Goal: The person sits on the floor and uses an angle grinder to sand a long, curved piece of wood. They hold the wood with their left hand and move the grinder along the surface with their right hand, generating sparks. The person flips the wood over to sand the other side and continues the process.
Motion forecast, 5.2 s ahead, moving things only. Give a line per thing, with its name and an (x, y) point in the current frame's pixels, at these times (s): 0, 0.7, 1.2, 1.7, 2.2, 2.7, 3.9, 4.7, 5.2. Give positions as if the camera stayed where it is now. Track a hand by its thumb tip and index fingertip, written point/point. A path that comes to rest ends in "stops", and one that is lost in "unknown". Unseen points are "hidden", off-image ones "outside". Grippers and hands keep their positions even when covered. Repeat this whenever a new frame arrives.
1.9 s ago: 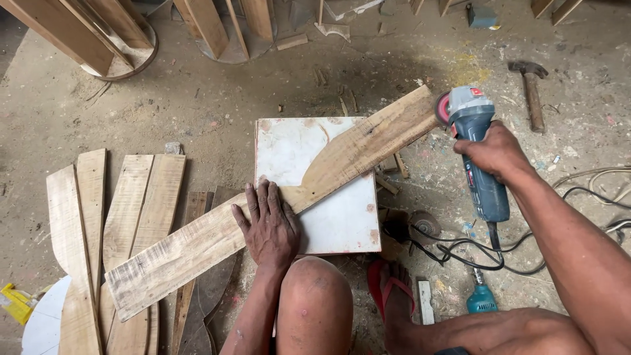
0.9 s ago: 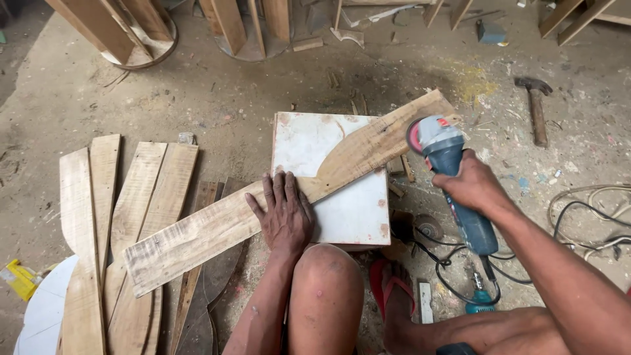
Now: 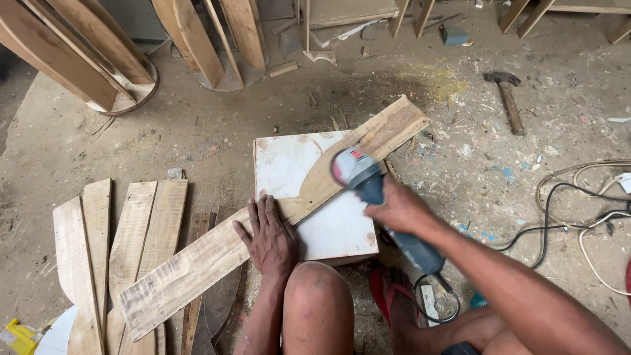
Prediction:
blue angle grinder: (385, 205) (443, 147) (359, 204) (438, 142) (375, 188) (420, 143) (460, 147) (481, 152) (441, 142)
left hand: (283, 220)/(269, 198) (286, 214)/(271, 200) (284, 213)/(272, 200) (286, 215)/(275, 205) (286, 214)/(275, 204) (288, 216)/(274, 206) (292, 218)/(283, 201) stops
right hand: (363, 210)/(381, 192) (418, 151)/(438, 142) (340, 212)/(360, 188) (408, 145)/(430, 136) (354, 193)/(373, 170) (403, 144)/(414, 136) (444, 144)/(451, 146) (463, 150)/(468, 146) (421, 143)/(429, 138)

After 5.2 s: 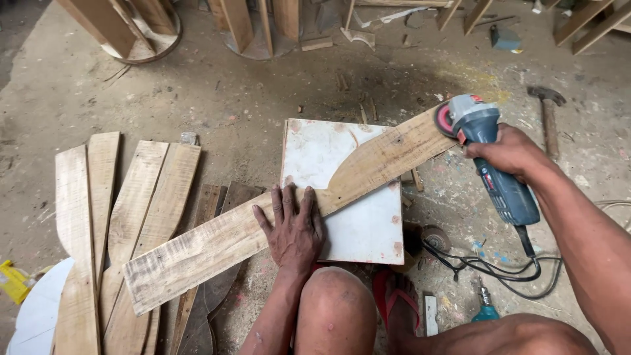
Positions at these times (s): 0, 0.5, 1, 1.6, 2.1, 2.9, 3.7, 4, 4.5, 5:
blue angle grinder: (491, 158) (419, 188) (503, 160) (476, 183) (424, 187) (411, 203) (574, 158) (495, 194) (487, 200) (464, 193)
left hand: (316, 208)/(308, 189) (312, 208)/(307, 191) (313, 207)/(309, 194) (312, 206)/(304, 199) (311, 206)/(303, 201) (311, 209)/(301, 203) (284, 213)/(254, 197) (283, 212)/(265, 190) (272, 197)/(267, 187) (275, 200)/(271, 190)
right hand: (469, 155)/(477, 151) (398, 193)/(418, 166) (465, 164)/(492, 152) (438, 189)/(472, 168) (405, 196)/(424, 172) (392, 210)/(409, 188) (582, 175)/(554, 123) (498, 195)/(476, 169) (486, 191)/(466, 184) (455, 189)/(445, 178)

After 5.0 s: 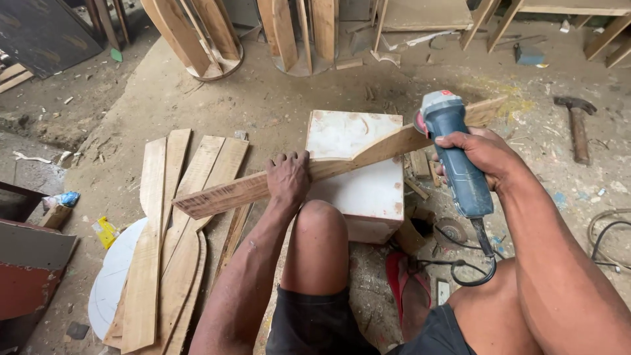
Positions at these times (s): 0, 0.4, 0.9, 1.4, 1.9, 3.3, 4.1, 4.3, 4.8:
blue angle grinder: (456, 150) (454, 151) (453, 153) (455, 157) (470, 155) (553, 123) (496, 138) (478, 144) (443, 153)
left hand: (304, 165)/(302, 158) (305, 164)/(303, 159) (305, 167)/(305, 158) (306, 173)/(303, 163) (306, 180)/(303, 170) (301, 187)/(301, 171) (298, 176)/(301, 166) (300, 177)/(301, 166) (303, 171)/(301, 160)
right hand: (445, 144)/(441, 141) (441, 146)/(439, 138) (440, 144)/(436, 139) (441, 147)/(443, 141) (457, 143)/(461, 138) (549, 109)/(543, 110) (486, 131)/(482, 123) (470, 138)/(465, 130) (432, 149)/(432, 140)

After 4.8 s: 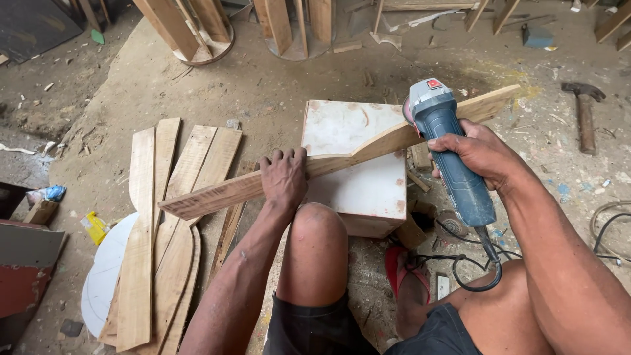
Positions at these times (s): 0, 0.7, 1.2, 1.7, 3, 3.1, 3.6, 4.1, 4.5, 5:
blue angle grinder: (449, 150) (442, 155) (435, 155) (438, 149) (410, 166) (401, 169) (453, 146) (479, 155) (444, 146) (450, 136)
right hand: (438, 146)/(436, 135) (429, 150)/(429, 139) (420, 152)/(419, 135) (425, 146)/(425, 134) (394, 167)/(397, 148) (385, 173)/(389, 157) (435, 138)/(444, 126) (472, 146)/(464, 134) (435, 137)/(428, 126) (439, 127)/(437, 124)

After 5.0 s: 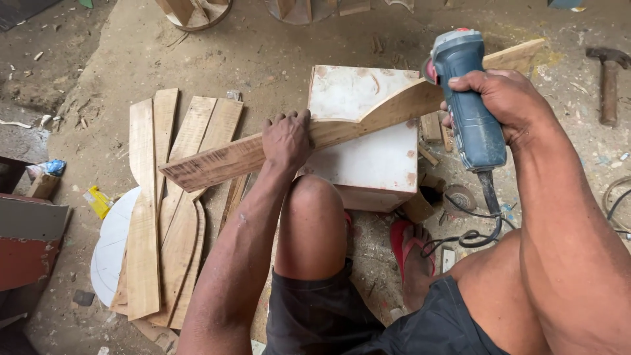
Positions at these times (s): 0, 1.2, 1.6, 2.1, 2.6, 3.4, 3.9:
blue angle grinder: (468, 99) (450, 107) (462, 106) (451, 112) (447, 118) (516, 89) (562, 102)
left hand: (303, 129)/(300, 121) (305, 134)/(300, 122) (304, 135)/(300, 123) (308, 145)/(302, 127) (312, 143)/(304, 126) (305, 142)/(294, 128) (305, 145)/(296, 123)
right hand: (458, 88)/(455, 86) (435, 102)/(448, 83) (450, 99)/(456, 83) (437, 103)/(441, 98) (434, 110)/(439, 97) (514, 71)/(510, 67) (583, 76)/(542, 58)

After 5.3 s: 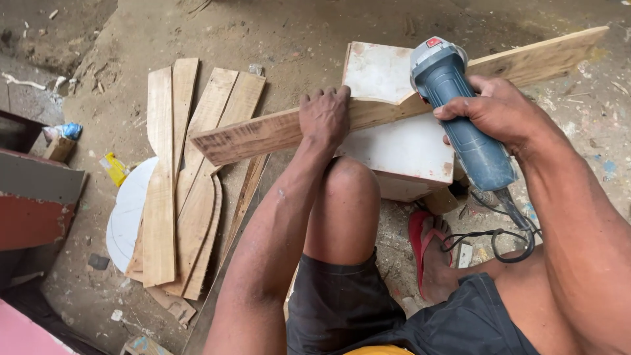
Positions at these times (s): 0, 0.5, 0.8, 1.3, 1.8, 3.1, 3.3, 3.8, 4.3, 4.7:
blue angle grinder: (460, 112) (438, 122) (440, 116) (435, 118) (434, 122) (461, 109) (435, 125) (439, 115) (515, 80) (541, 94)
left hand: (340, 103)/(339, 101) (339, 100)/(337, 101) (342, 100)/(339, 100) (341, 99)/(339, 102) (341, 100)/(339, 102) (340, 101)/(337, 102) (340, 99)/(337, 101) (335, 101)/(333, 103) (337, 117)/(339, 103) (337, 127)/(332, 104)
right hand: (444, 116)/(452, 88) (420, 128)/(428, 91) (422, 125)/(420, 97) (415, 127)/(419, 100) (413, 130)/(415, 102) (442, 112)/(451, 84) (422, 131)/(428, 102) (423, 123)/(441, 81) (497, 76)/(512, 64) (525, 93)/(540, 57)

